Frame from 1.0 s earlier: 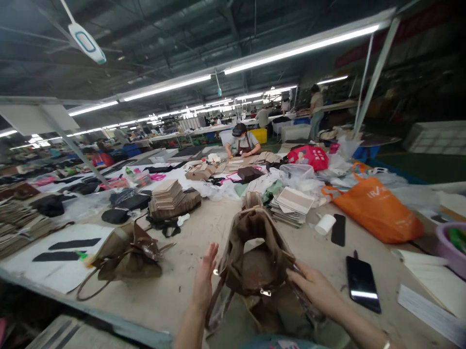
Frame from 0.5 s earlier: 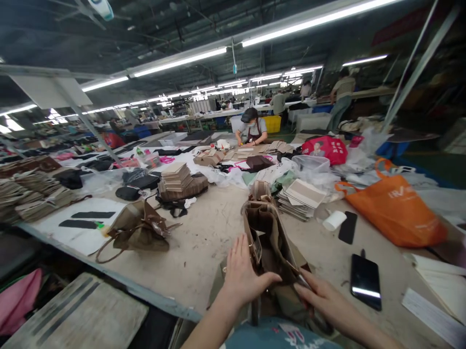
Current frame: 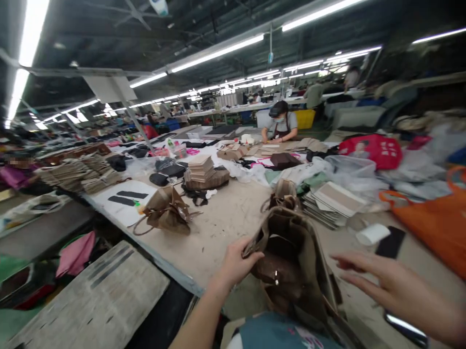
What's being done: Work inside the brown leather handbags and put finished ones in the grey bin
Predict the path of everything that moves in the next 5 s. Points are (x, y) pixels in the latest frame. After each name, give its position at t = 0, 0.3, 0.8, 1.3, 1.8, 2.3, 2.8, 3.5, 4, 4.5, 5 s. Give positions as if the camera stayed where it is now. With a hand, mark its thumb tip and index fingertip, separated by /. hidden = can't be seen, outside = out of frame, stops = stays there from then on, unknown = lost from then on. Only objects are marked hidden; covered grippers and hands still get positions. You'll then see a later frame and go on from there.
brown leather handbag: (291, 267) (294, 273) (296, 269) (294, 262) (293, 262) (290, 260) (290, 260) (288, 259) (285, 257) (282, 254) (280, 253)
left hand: (261, 256)/(262, 246) (262, 255)/(261, 238) (259, 252)/(263, 239) (258, 244)/(261, 236) (258, 243)/(262, 235) (256, 242)/(258, 235) (257, 240)/(259, 236) (254, 240)/(254, 236) (265, 219)/(263, 228) (262, 219)/(258, 228) (271, 222)/(269, 220)
right hand: (339, 273)/(325, 255) (279, 242)/(267, 234) (273, 240)/(277, 242) (272, 234)/(277, 233) (271, 226)/(274, 227) (272, 221)/(273, 218) (272, 220)/(272, 220) (269, 219)/(272, 220) (277, 218)/(272, 208) (277, 210)/(280, 209) (275, 208)/(278, 208)

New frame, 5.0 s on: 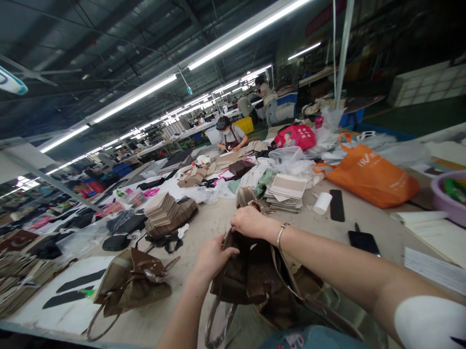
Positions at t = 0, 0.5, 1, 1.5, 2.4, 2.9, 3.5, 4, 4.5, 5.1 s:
brown leather handbag: (252, 273) (256, 273) (256, 275) (257, 273) (261, 263) (257, 259) (256, 261) (267, 277) stops
left hand: (234, 245)/(232, 242) (231, 232)/(230, 240) (237, 230)/(235, 230) (237, 227)/(234, 226) (224, 226)/(221, 234) (229, 239)/(223, 216) (233, 266)/(234, 270) (264, 272)/(259, 263) (241, 245)/(240, 236) (239, 237)/(239, 240)
right hand: (233, 229)/(237, 227) (242, 222)/(245, 219) (238, 222)/(243, 220) (256, 236)/(252, 212) (288, 236)/(284, 236) (274, 219)/(280, 225) (268, 216)/(275, 220) (267, 236)/(274, 240) (267, 240)/(267, 235) (258, 236)/(261, 238)

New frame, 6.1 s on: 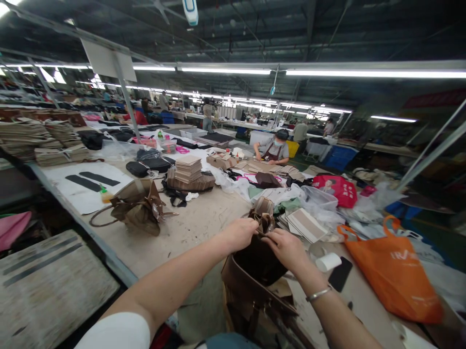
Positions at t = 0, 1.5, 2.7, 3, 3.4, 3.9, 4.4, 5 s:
left hand: (256, 231)/(255, 233) (256, 230)/(253, 233) (241, 238)/(250, 226) (239, 232)/(249, 228) (244, 234)/(244, 234) (243, 230)/(249, 217) (235, 228)/(249, 215) (255, 230)/(254, 229)
right hand: (263, 238)/(265, 239) (268, 242)/(272, 245) (262, 242)/(269, 241) (265, 240)/(273, 247) (256, 231)/(260, 233) (264, 232)/(265, 236) stops

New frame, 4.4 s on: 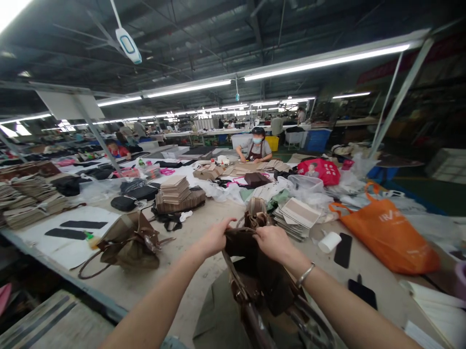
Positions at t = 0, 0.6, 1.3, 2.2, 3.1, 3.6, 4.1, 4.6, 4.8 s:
left hand: (226, 238)/(237, 221) (246, 234)/(246, 234) (245, 231)/(243, 234) (246, 236)/(245, 226) (238, 236)/(242, 229) (234, 232)/(239, 229) (236, 231)/(244, 230) (240, 232)/(246, 235) (241, 232)/(246, 235)
right hand: (255, 234)/(259, 237) (256, 234)/(260, 238) (252, 235)/(254, 234) (253, 229)/(257, 232) (260, 239)/(264, 242) (252, 232)/(250, 233) (251, 231)/(250, 236) (253, 233)/(248, 234) (253, 235)/(245, 230)

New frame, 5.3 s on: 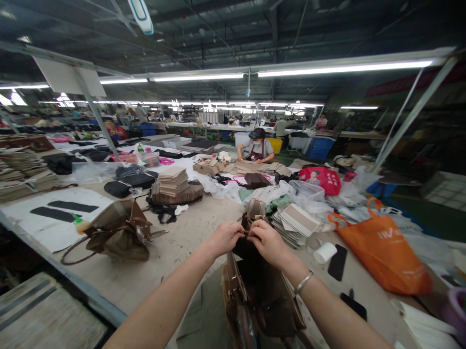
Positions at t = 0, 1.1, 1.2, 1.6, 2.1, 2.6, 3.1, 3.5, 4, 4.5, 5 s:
left hand: (240, 233)/(244, 236) (243, 234)/(246, 233) (243, 234)/(246, 232) (244, 235)/(248, 236) (244, 232)/(248, 236) (244, 230)/(248, 234) (231, 240)/(238, 226) (238, 236)/(240, 230) (245, 233)/(250, 228) (243, 230)/(246, 233) (241, 234)/(249, 229)
right hand: (251, 236)/(249, 239) (253, 235)/(257, 239) (252, 235)/(257, 239) (252, 235)/(256, 239) (252, 237)/(256, 240) (253, 237)/(257, 238) (252, 235)/(257, 238) (256, 236)/(260, 238) (254, 239)/(258, 235) (256, 235)/(252, 233) (252, 234)/(251, 237)

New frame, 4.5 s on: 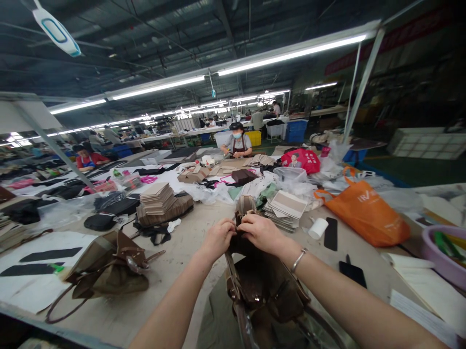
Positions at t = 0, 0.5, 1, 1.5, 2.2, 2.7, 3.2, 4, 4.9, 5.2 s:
brown leather handbag: (264, 281) (261, 279) (262, 281) (262, 279) (263, 278) (264, 276) (264, 273) (261, 274) (260, 277) (259, 271)
left hand: (233, 232)/(235, 234) (231, 236)/(238, 230) (234, 235)/(241, 233) (235, 234)/(240, 235) (237, 230)/(238, 235) (237, 229)/(238, 234) (239, 229)/(242, 231) (239, 230)/(243, 230) (244, 229)/(247, 232) (238, 229)/(243, 228)
right hand: (245, 233)/(242, 233) (241, 234)/(241, 237) (245, 232)/(244, 234) (246, 230)/(244, 233) (245, 230)/(240, 220) (244, 229)/(247, 231) (245, 223)/(252, 232) (247, 228)/(249, 231) stops

